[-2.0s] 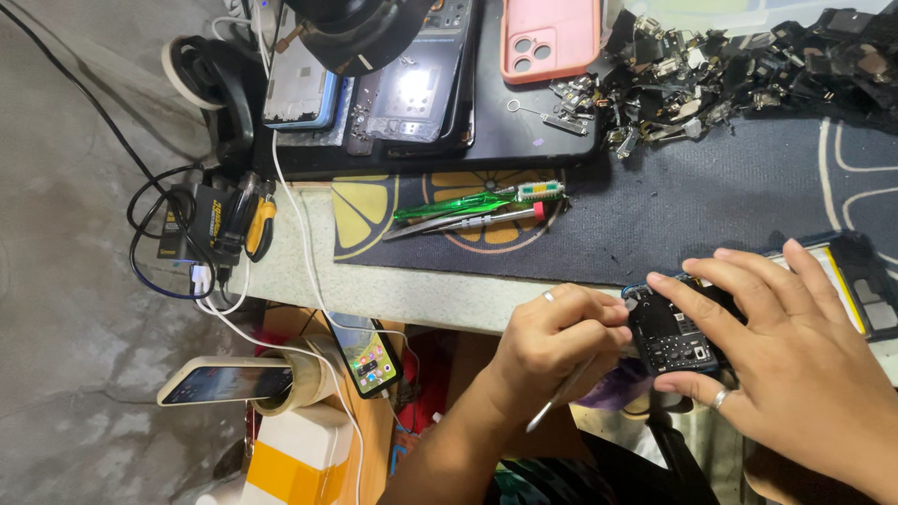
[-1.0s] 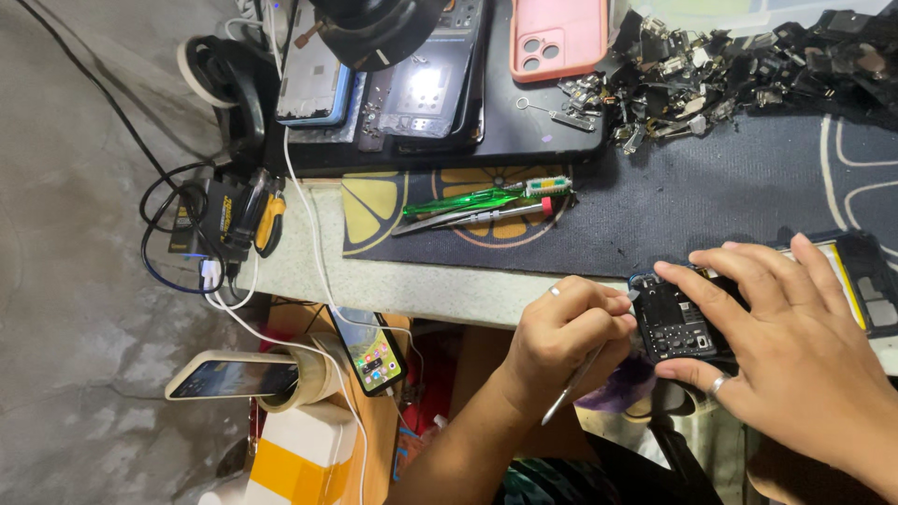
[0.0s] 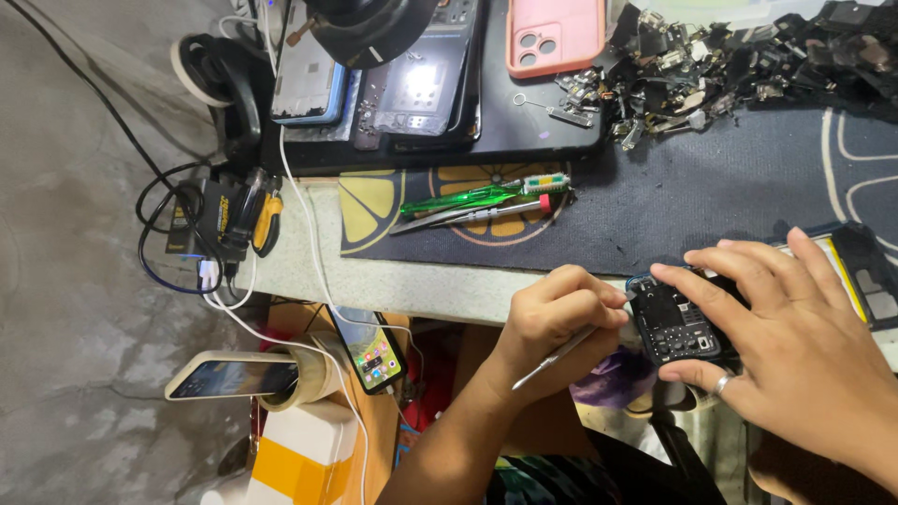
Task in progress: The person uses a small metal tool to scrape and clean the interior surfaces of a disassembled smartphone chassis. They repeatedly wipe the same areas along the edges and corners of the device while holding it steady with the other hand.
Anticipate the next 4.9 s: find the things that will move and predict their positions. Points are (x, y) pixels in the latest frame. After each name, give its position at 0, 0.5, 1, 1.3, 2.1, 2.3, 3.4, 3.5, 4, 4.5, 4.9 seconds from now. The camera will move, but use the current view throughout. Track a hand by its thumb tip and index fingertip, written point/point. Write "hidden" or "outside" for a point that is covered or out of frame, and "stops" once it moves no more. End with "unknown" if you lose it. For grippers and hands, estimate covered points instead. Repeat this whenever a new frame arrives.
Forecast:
thin metal scraping tool: (560, 353) (564, 373) (565, 369) (555, 355) (562, 357) (562, 359) (579, 347) (563, 331) (560, 345) (551, 311) (554, 316)
left hand: (622, 324)/(606, 322) (623, 323)/(614, 326) (624, 316)/(609, 322) (623, 320)/(608, 319) (624, 319)/(609, 321) (627, 317)/(611, 318) (632, 306)/(617, 309) (622, 311)/(616, 301) (624, 319)/(608, 314) stops

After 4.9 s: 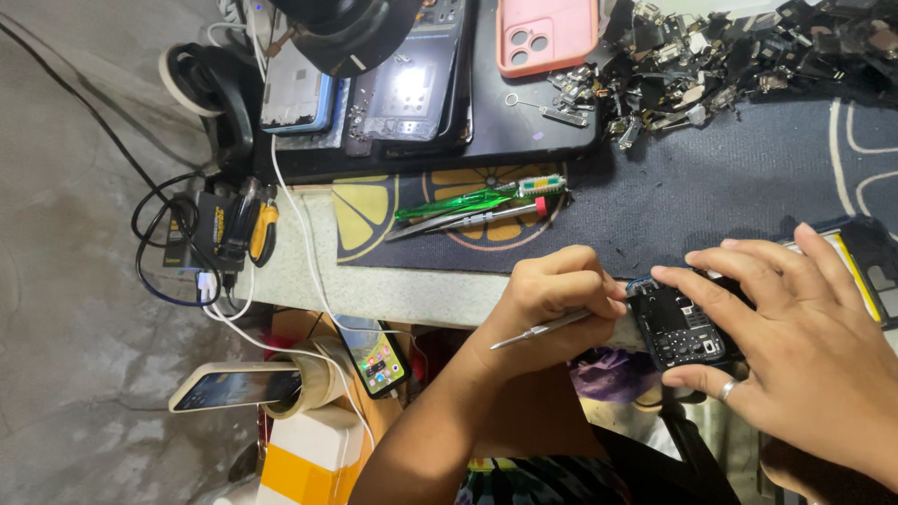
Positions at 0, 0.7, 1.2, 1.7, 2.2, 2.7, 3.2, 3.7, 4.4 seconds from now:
thin metal scraping tool: (551, 324) (551, 317) (558, 324) (564, 368) (559, 368) (552, 343) (557, 335) (565, 350) (561, 324)
left hand: (622, 320)/(606, 316) (623, 313)/(608, 307) (628, 314)/(614, 313) (630, 332)/(610, 337) (628, 332)/(603, 340) (629, 324)/(610, 323) (630, 313)/(622, 308) (636, 316)/(615, 318) (628, 310)/(617, 306)

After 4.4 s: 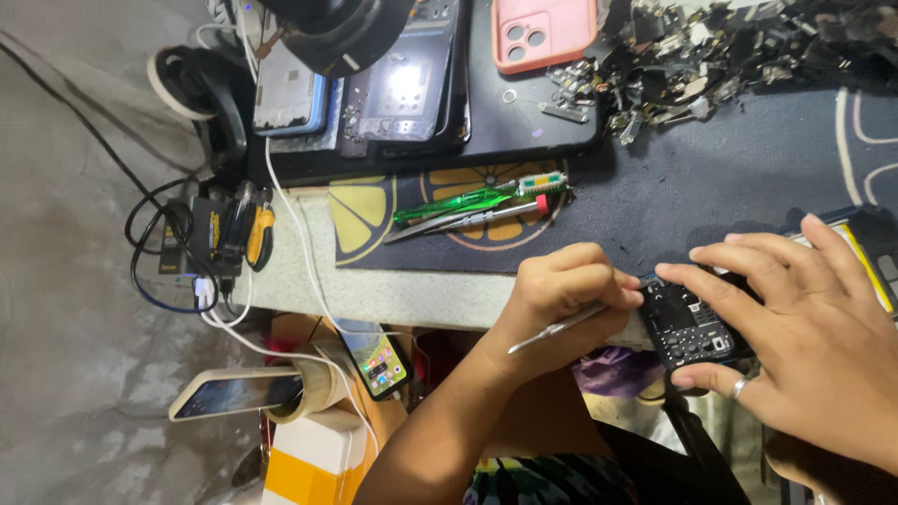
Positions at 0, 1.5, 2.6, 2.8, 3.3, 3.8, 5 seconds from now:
thin metal scraping tool: (564, 324) (556, 324) (559, 348) (561, 352) (560, 349) (557, 332) (563, 344)
left hand: (632, 309)/(621, 305) (627, 313)/(615, 304) (633, 319)/(616, 322) (629, 313)/(619, 317) (632, 325)/(612, 325) (634, 322)/(614, 319) (639, 338)/(630, 334)
right hand: (671, 379)/(672, 271) (674, 380)/(669, 269) (678, 384)/(673, 271) (675, 385)/(670, 273) (672, 383)/(674, 273) (682, 387)/(674, 273) (711, 399)/(683, 280)

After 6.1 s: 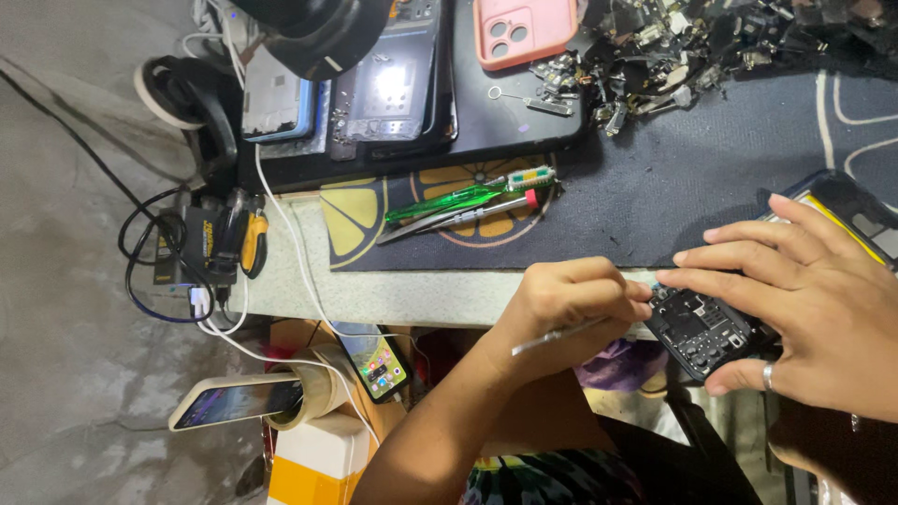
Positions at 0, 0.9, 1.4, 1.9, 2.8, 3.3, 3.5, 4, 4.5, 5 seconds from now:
thin metal scraping tool: (567, 331) (571, 342) (599, 391) (566, 394) (561, 392) (552, 376) (560, 382) (553, 368) (541, 409) (585, 411)
open blue smartphone chassis: (754, 289) (753, 291) (794, 301) (746, 301) (713, 282) (718, 285) (717, 284) (713, 289) (693, 300) (696, 313)
left hand: (644, 318)/(635, 314) (645, 323)/(636, 317) (656, 343)/(654, 342) (625, 346)/(616, 343) (625, 340)/(606, 348) (622, 339)/(607, 339) (626, 337)/(607, 345) (624, 335)/(610, 337) (623, 347)/(606, 343) (625, 364)/(617, 363)
right hand: (712, 390)/(667, 270) (713, 374)/(683, 266) (710, 408)/(730, 260) (697, 398)/(708, 237) (687, 389)/(692, 242) (688, 382)/(693, 240) (689, 384)/(693, 242) (689, 379)/(693, 245) (687, 364)/(672, 267) (673, 307)/(657, 283)

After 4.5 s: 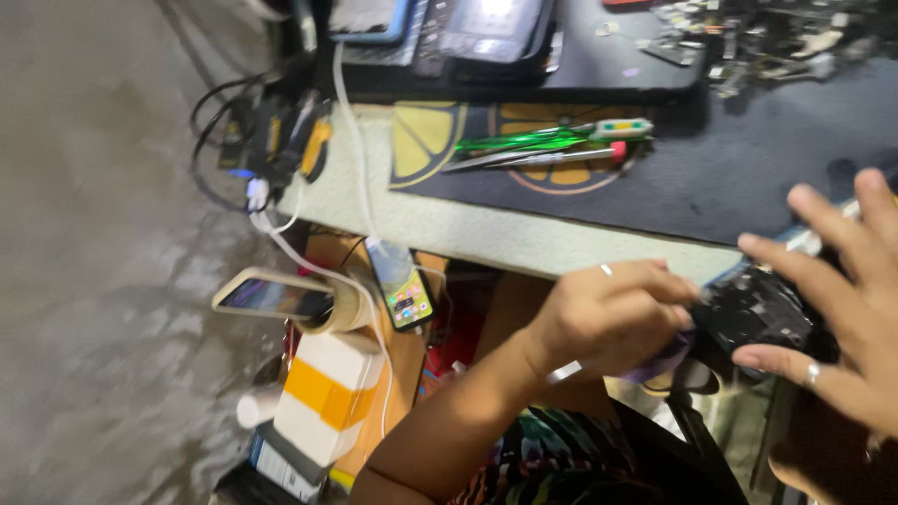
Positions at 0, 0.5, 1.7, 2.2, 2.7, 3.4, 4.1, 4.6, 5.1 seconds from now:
thin metal scraping tool: (581, 365) (624, 376) (618, 334) (613, 361) (621, 351) (619, 351) (621, 361) (651, 373) (637, 360)
open blue smartphone chassis: (794, 276) (770, 299) (839, 281) (848, 286) (842, 269) (831, 270) (836, 277) (835, 273) (852, 271)
left hand: (686, 318)/(668, 311) (679, 337)/(671, 334) (675, 306)/(679, 284) (676, 333)/(685, 324) (686, 318)/(689, 307) (690, 317)/(681, 311) (690, 323)/(686, 315) (708, 316)/(700, 319) (708, 322)/(702, 313)
right hand: (741, 351)/(756, 247) (729, 296)/(719, 268) (803, 268)/(794, 268) (795, 401)/(807, 368) (757, 349)/(751, 259) (757, 350)/(748, 262) (762, 351)/(758, 265) (762, 351)/(754, 263) (762, 352)/(762, 257)

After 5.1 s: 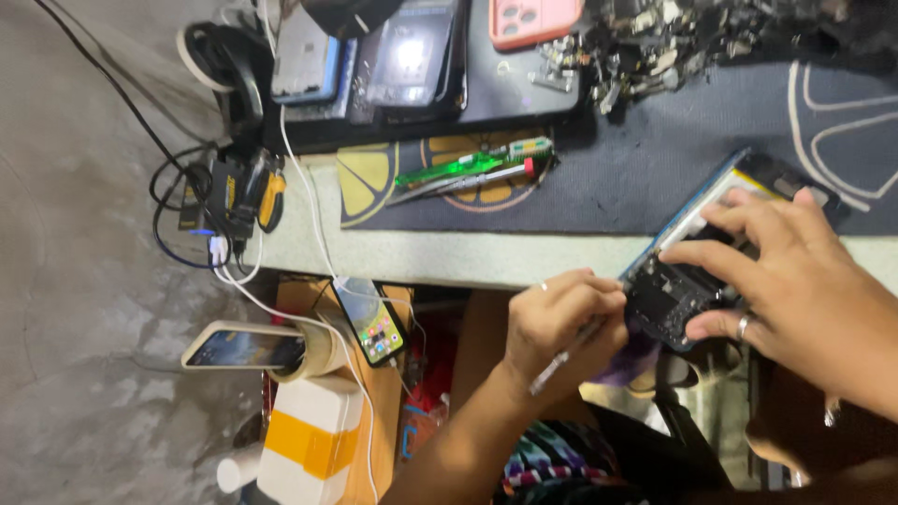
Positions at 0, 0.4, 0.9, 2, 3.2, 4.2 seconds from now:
thin metal scraping tool: (568, 352) (620, 385) (570, 346) (607, 381) (559, 334) (556, 313)
left hand: (621, 310)/(612, 302) (643, 306)/(630, 315) (624, 307)/(614, 297) (642, 304)/(633, 315) (616, 305)/(603, 295) (615, 293)/(603, 281)

